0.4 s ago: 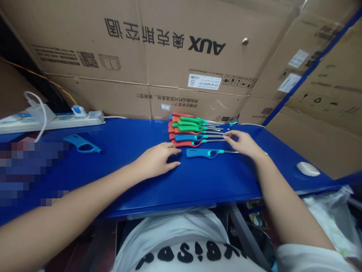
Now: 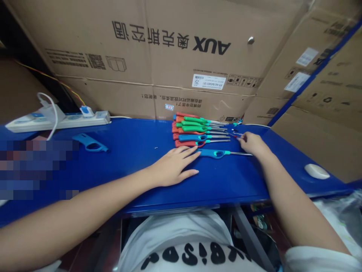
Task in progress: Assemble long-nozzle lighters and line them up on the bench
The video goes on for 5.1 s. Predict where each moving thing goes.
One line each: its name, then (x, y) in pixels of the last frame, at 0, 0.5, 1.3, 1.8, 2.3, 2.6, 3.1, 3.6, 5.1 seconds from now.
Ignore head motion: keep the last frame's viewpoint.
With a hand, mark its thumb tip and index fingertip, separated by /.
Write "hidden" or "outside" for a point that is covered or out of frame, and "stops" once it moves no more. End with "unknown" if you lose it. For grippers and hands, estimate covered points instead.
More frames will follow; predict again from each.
blue long-nozzle lighter: (218, 154) (206, 158) (203, 160) stops
small purple screwdriver: (238, 138) (174, 129) (164, 137) (165, 136) (167, 135) (176, 128) (178, 129) (179, 129) (183, 129)
left hand: (197, 172)/(200, 154) (194, 167)/(197, 156) (194, 170)/(203, 165) (190, 168)/(202, 161) (190, 166)/(200, 159) (163, 136)/(166, 127) (166, 145)/(166, 136) (160, 146)/(163, 139) (170, 140)/(168, 141)
right hand: (239, 138)/(240, 139) (183, 120)/(182, 124) (172, 131)/(173, 133) (174, 132)/(173, 133) (176, 129)/(176, 131) (186, 123)/(184, 126) (187, 123)/(186, 126) (186, 123)/(186, 126) (191, 119)/(190, 123)

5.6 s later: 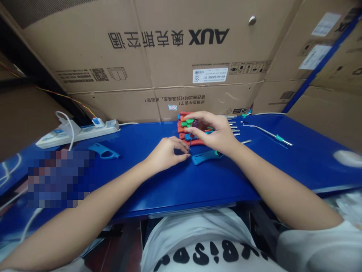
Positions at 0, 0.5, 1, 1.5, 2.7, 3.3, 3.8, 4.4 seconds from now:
blue long-nozzle lighter: (213, 155) (213, 154) (213, 154) (212, 155) (212, 155) (211, 156) (211, 156) (206, 158)
small purple screwdriver: (191, 133) (198, 135) (195, 138) (195, 138) (195, 139) (195, 141) (195, 141) (195, 144)
left hand: (189, 155)/(189, 157) (199, 162)/(198, 153) (199, 165)/(203, 153) (200, 166)/(199, 158) stops
right hand: (188, 129)/(184, 120) (195, 130)/(188, 120) (193, 134)/(186, 126) (192, 133)/(182, 122) (189, 136)/(182, 127) (190, 135)/(181, 125) (190, 133)/(182, 126) (190, 136)/(180, 128)

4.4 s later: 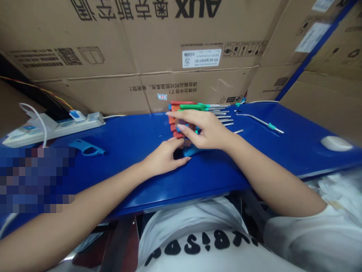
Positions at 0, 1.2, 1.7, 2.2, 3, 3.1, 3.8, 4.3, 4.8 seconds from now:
blue long-nozzle lighter: (198, 150) (198, 150) (202, 148) (204, 147) (205, 148) (205, 148) (205, 149) (196, 147) (202, 149)
left hand: (189, 158)/(190, 149) (189, 158)/(189, 150) (190, 158)/(191, 149) (189, 158)/(192, 147) (187, 158)/(192, 148) (187, 158)/(192, 148) (187, 157)/(188, 149) (188, 154)/(186, 148) (186, 152)/(187, 143)
right hand: (179, 128)/(168, 119) (182, 126)/(166, 119) (177, 131)/(174, 128) (178, 132)/(178, 128) (180, 129)/(176, 129) (178, 130)/(178, 129) (181, 128)/(175, 130) (182, 127)/(170, 127) (178, 127)/(171, 130)

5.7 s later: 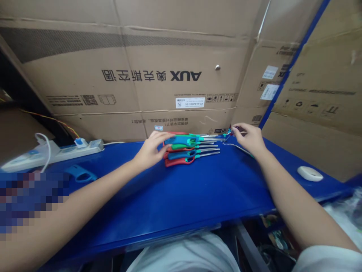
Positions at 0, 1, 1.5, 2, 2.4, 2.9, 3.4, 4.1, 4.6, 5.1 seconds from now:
blue long-nozzle lighter: (189, 141) (188, 133) stops
small purple screwdriver: (234, 132) (227, 137) (224, 149) (224, 149) (219, 151) stops
blue lighter shell half: (80, 174) (80, 174) (103, 179) (184, 195) (190, 178) (178, 179) (179, 177) (184, 186) (189, 184) (187, 182)
metal nozzle with white wires: (244, 150) (244, 150) (244, 150) (244, 150) (244, 150) (244, 150) (244, 150) (244, 150) (241, 147) (239, 145)
left hand: (171, 144)/(176, 137) (113, 163)/(119, 156) (108, 176)/(117, 179) (191, 194)/(194, 191) (188, 171)/(195, 165) (174, 183)/(175, 173) (176, 181)/(175, 171) (177, 179)/(173, 168) (181, 192)/(177, 182) (176, 189)/(176, 182)
right hand: (234, 129)/(231, 130) (229, 139)/(226, 139) (225, 150)/(222, 149) (223, 151)/(221, 149) (199, 171)/(199, 168) (191, 185)/(197, 180) (192, 181)/(200, 178) (194, 175)/(201, 177) (228, 143)/(230, 144) (237, 146)/(241, 147)

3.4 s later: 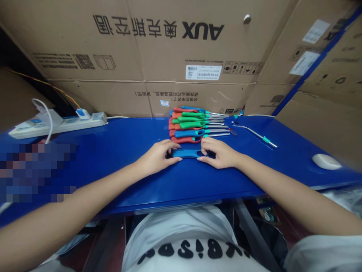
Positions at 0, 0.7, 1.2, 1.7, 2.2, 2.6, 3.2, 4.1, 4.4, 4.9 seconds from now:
blue lighter shell half: (187, 155) (191, 163) (197, 162) (194, 160) (190, 159) (194, 158) stops
metal nozzle with white wires: (259, 136) (259, 136) (255, 131) (252, 127) (213, 141) (212, 148) (201, 159) (198, 162) (201, 155) (205, 146)
left hand: (182, 159)/(181, 149) (183, 156)/(179, 146) (188, 169)/(183, 160) (183, 166)/(182, 160) (181, 162)/(182, 142) (189, 160)/(190, 147) (191, 160)/(194, 153) (194, 166)/(192, 163) (194, 163)/(194, 158) (188, 155)/(188, 149)
right hand: (199, 159)/(207, 157) (201, 154)/(208, 157) (240, 124)/(241, 125) (248, 128)/(253, 129) (219, 145)/(219, 143) (215, 152)/(214, 150) (203, 162)/(202, 160) (207, 164)/(197, 160) (211, 162)/(191, 157) (213, 152)/(204, 145)

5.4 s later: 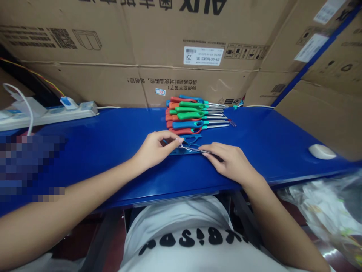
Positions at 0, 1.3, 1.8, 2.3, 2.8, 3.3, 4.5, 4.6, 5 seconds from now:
blue lighter shell half: (186, 152) (192, 152) (185, 153) (190, 154) (192, 152) stops
metal nozzle with white wires: (201, 151) (200, 150) (199, 150) (200, 150) (203, 149) (208, 154) (206, 151) stops
left hand: (185, 140)/(182, 144) (188, 155)/(188, 152) (186, 155)/(189, 151) (184, 157)/(190, 157) (183, 151)/(190, 152) (192, 147)/(189, 148) (186, 146)/(189, 146) stops
right hand: (206, 154)/(198, 150) (204, 152)/(198, 147) (204, 152)/(196, 147) (204, 152)/(197, 147) (207, 151)/(199, 146) (214, 156)/(205, 154) (209, 151)/(206, 151) stops

